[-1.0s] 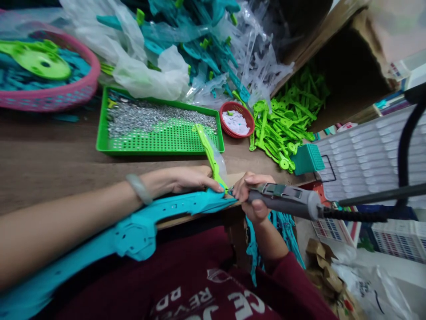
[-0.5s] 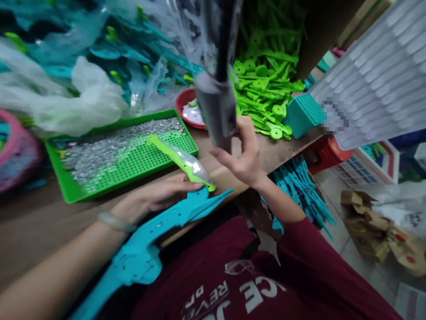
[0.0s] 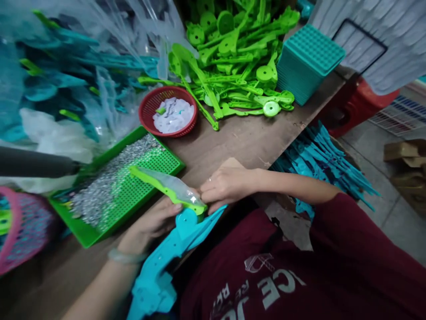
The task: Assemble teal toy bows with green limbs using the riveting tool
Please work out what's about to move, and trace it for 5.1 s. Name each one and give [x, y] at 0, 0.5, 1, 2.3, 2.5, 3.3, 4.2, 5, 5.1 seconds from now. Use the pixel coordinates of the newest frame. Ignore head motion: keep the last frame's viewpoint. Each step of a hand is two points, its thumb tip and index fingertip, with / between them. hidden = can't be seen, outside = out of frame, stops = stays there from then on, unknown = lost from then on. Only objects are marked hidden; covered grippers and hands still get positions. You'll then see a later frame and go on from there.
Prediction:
teal toy bow with green limbs: [153, 287] [148, 297] outside hidden hidden hidden [110, 304] [116, 297] [116, 297]
left hand: [184, 207]/[195, 201] [190, 213]/[206, 204] [195, 274]/[201, 277] unknown
right hand: [205, 211]/[212, 202] [208, 226]/[212, 209] [196, 245]/[193, 228] outside/[168, 296] outside outside [44, 228]/outside unknown

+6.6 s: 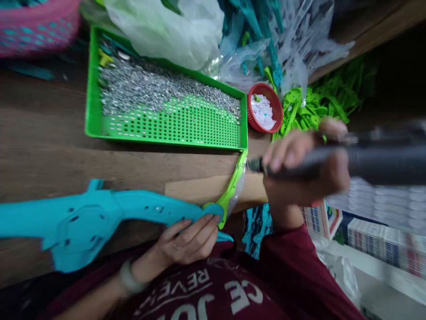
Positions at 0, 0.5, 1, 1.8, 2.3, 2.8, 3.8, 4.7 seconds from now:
teal toy bow with green limbs: [81, 227] [85, 222] [96, 220] [111, 209] [94, 214] [94, 214] [100, 221] [98, 223]
grey electric riveting tool: [349, 160] hidden hidden [315, 52] [353, 64] [312, 52] [183, 16] [295, 85]
left hand: [211, 233]/[216, 234] [210, 237]/[216, 240] [215, 229]/[222, 231] [227, 223]/[242, 214] [206, 209]/[231, 199] [229, 226]/[226, 239] [229, 241]/[229, 243] [220, 203]/[227, 189]
right hand: [327, 147]/[307, 108] [243, 290]/[251, 247] [248, 270]/[215, 235] [269, 52]/[262, 43] [318, 52]/[313, 31] unknown

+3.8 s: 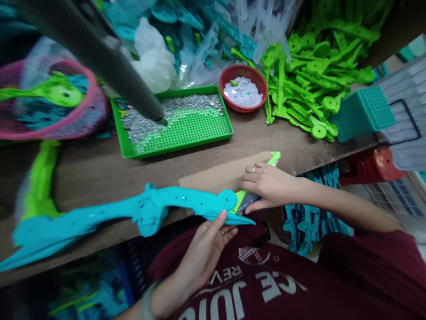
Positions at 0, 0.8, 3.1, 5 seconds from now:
teal toy bow with green limbs: [149, 209] [129, 204] [161, 200] [168, 195]
grey electric riveting tool: [103, 55] [226, 41] [237, 101] hidden
left hand: [227, 214]/[236, 218] [204, 182]/[213, 170] [224, 201]/[234, 197] [243, 195]/[249, 183]
right hand: [242, 213]/[243, 187] [172, 55]/[191, 46] [201, 140]/[204, 139] unknown

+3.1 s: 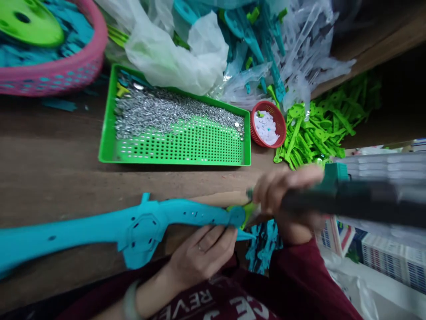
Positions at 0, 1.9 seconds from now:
teal toy bow with green limbs: [142, 231] [159, 227]
left hand: [228, 241]/[237, 236] [246, 234]/[254, 221]

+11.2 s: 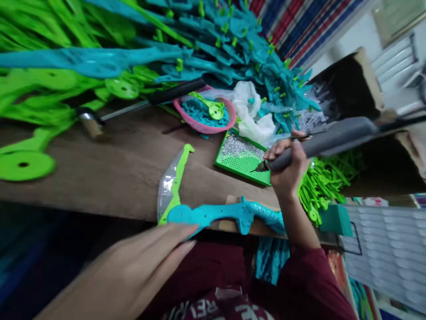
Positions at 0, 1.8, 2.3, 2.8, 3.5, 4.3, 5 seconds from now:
teal toy bow with green limbs: [244, 214] [248, 215] [178, 218] [223, 231] [251, 245] [244, 212] [236, 214]
grey electric riveting tool: [321, 143] [310, 147] [252, 229] [249, 200] [305, 153] stops
right hand: [294, 145]/[293, 136] [272, 149]/[276, 138] [153, 275]/[163, 234] [162, 267]/[157, 231] unknown

